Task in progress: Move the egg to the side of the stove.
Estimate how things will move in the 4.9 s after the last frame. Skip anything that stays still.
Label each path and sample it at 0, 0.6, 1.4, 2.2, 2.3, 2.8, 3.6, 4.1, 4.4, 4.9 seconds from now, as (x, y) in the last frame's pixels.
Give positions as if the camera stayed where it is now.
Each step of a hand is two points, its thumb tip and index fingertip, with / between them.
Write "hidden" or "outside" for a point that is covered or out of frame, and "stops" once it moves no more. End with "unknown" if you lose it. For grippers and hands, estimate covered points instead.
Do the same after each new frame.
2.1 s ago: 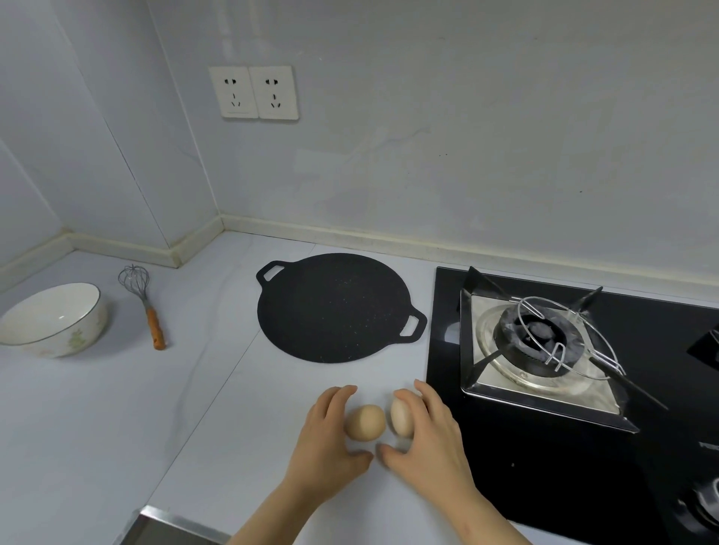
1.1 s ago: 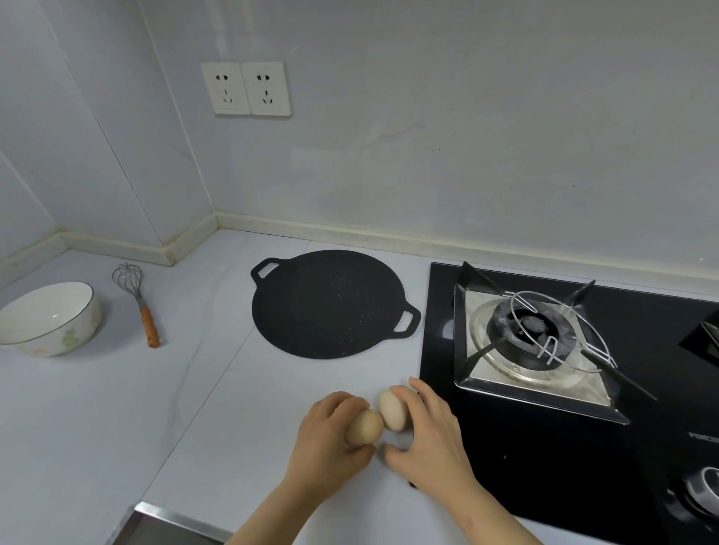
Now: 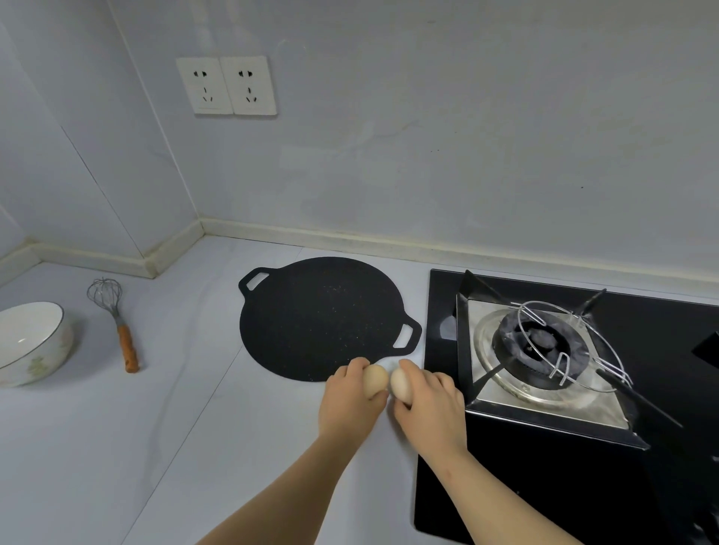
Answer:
left hand: (384, 383)/(368, 357) (386, 388)/(368, 350) (394, 410)/(366, 359) (591, 493)/(584, 436) outside unknown
right hand: (396, 384)/(398, 351) (395, 388)/(404, 350) (409, 417)/(424, 363) (615, 532)/(637, 469) outside unknown

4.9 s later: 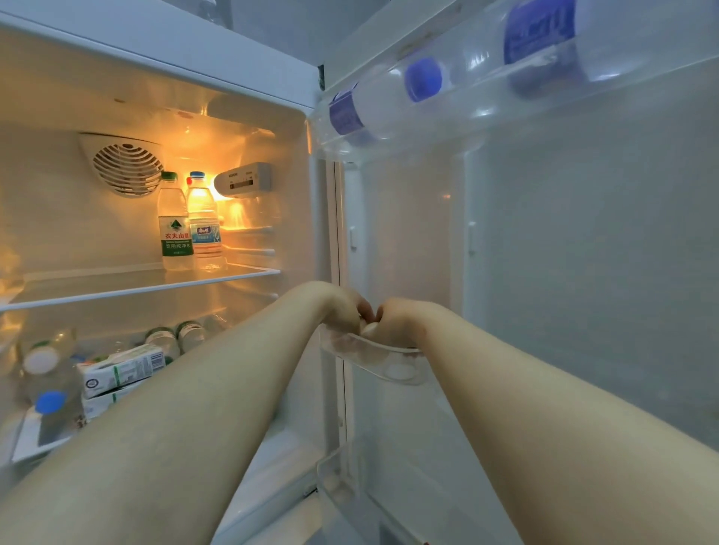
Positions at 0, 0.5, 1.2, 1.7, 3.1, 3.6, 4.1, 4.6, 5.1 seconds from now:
darker brown egg: hidden hidden (319, 336) outside hidden hidden hidden hidden hidden
beige egg: (372, 330) (381, 319) (401, 295) outside hidden hidden hidden hidden hidden
left hand: (354, 328)/(371, 325) (373, 318)/(384, 301) (319, 302)/(321, 304) outside unknown
right hand: (361, 327)/(372, 327) (386, 328)/(397, 306) (366, 287)/(372, 292) outside unknown

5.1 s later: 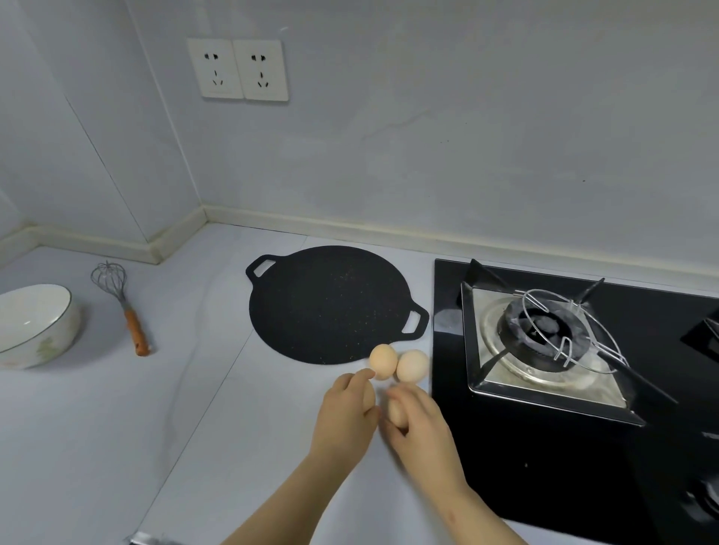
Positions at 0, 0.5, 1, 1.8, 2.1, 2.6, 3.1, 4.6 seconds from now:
darker brown egg: (365, 397) (370, 395) (374, 393) (384, 396) (384, 395) (383, 396) (382, 395) (415, 413)
beige egg: (398, 411) (400, 409) (407, 407) (416, 402) (416, 400) (416, 402) (416, 406) (441, 420)
left hand: (375, 395)/(371, 358) (379, 392)/(375, 361) (381, 399)/(375, 362) (387, 404)/(383, 369) (386, 401)/(383, 369) (388, 403)/(382, 370) (386, 413)/(379, 371) (440, 403)/(431, 372)
right hand: (382, 408)/(380, 384) (386, 410)/(385, 386) (381, 441)/(391, 402) (399, 427)/(410, 394) (400, 423)/(412, 392) (397, 426)/(411, 393) (398, 423)/(413, 384) (478, 419)/(477, 397)

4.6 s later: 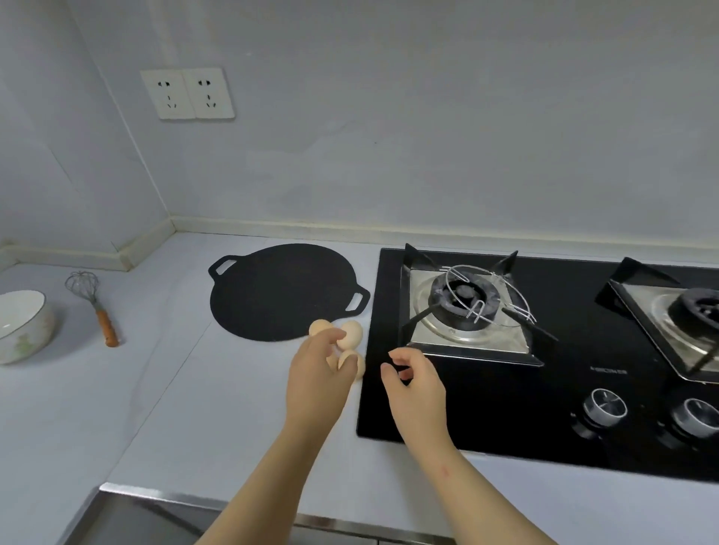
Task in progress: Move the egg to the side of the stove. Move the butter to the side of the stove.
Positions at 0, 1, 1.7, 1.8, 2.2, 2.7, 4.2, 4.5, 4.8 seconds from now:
left hand: (350, 350)/(344, 327) outside unknown
right hand: (383, 362)/(386, 346) outside unknown

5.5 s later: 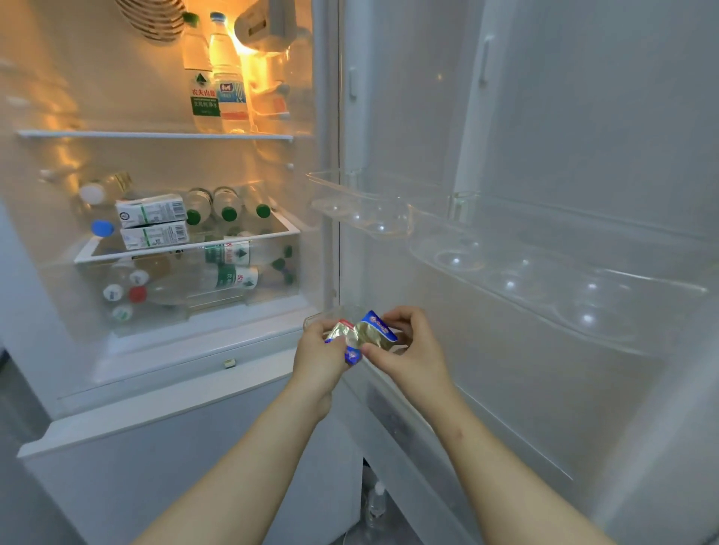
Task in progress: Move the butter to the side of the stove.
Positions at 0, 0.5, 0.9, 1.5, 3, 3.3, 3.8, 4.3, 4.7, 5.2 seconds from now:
blue and gold butter packet: (343, 339) (335, 347) (285, 329) hidden outside outside outside hidden hidden hidden
blue and gold butter packet: (376, 331) (337, 341) (291, 320) hidden outside outside outside hidden hidden hidden
white refrigerator door: (522, 214) (522, 214) (522, 214) (558, 215) (93, 108) (62, 106) outside hidden hidden hidden
left hand: (341, 341)/(350, 324) (333, 339)/(338, 321) (285, 303)/(263, 263) unknown
right hand: (359, 344)/(382, 319) (337, 352)/(350, 317) (541, 441)/(496, 436) outside outside outside outside unknown

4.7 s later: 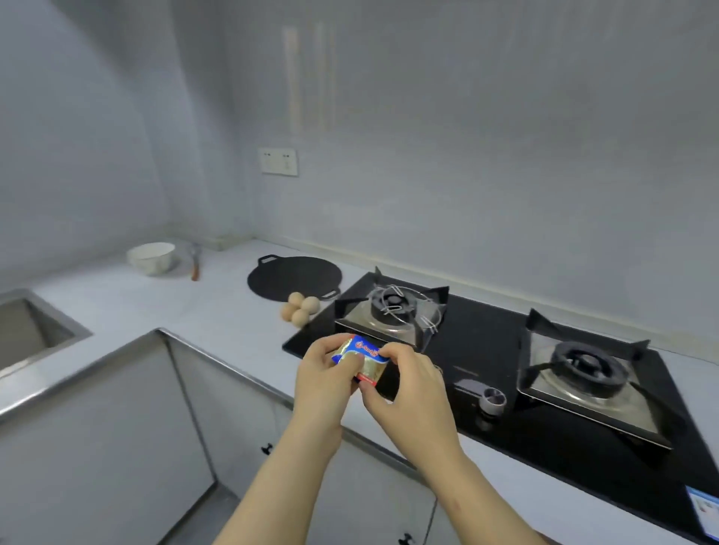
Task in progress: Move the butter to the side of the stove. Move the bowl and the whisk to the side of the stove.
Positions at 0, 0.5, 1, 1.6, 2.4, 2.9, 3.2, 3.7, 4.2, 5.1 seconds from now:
blue and gold butter packet: (358, 363) (195, 332) (209, 297) (203, 292) (193, 300) (192, 301) (191, 300) (191, 300) (191, 300) hidden
blue and gold butter packet: (362, 357) (197, 326) (214, 290) (215, 288) (207, 295) (207, 299) (208, 298) (208, 298) (208, 298) hidden
left hand: (358, 359)/(358, 338) (202, 333)/(202, 323) (213, 297)/(214, 297) (211, 295)/(212, 293) (195, 299)/(200, 297) (194, 292)/(199, 294) (195, 281)/(201, 283) (201, 252)/(207, 253) (175, 243)/(180, 242) (163, 253)/(138, 239)
right hand: (358, 375)/(370, 344) (197, 336)/(204, 315) (208, 299)/(215, 289) (215, 294)/(222, 297) (203, 301)/(214, 294) (214, 294)/(220, 292) (218, 290)/(223, 288) (225, 263)/(228, 261) (202, 250)/(204, 249) (189, 271)/(196, 271)

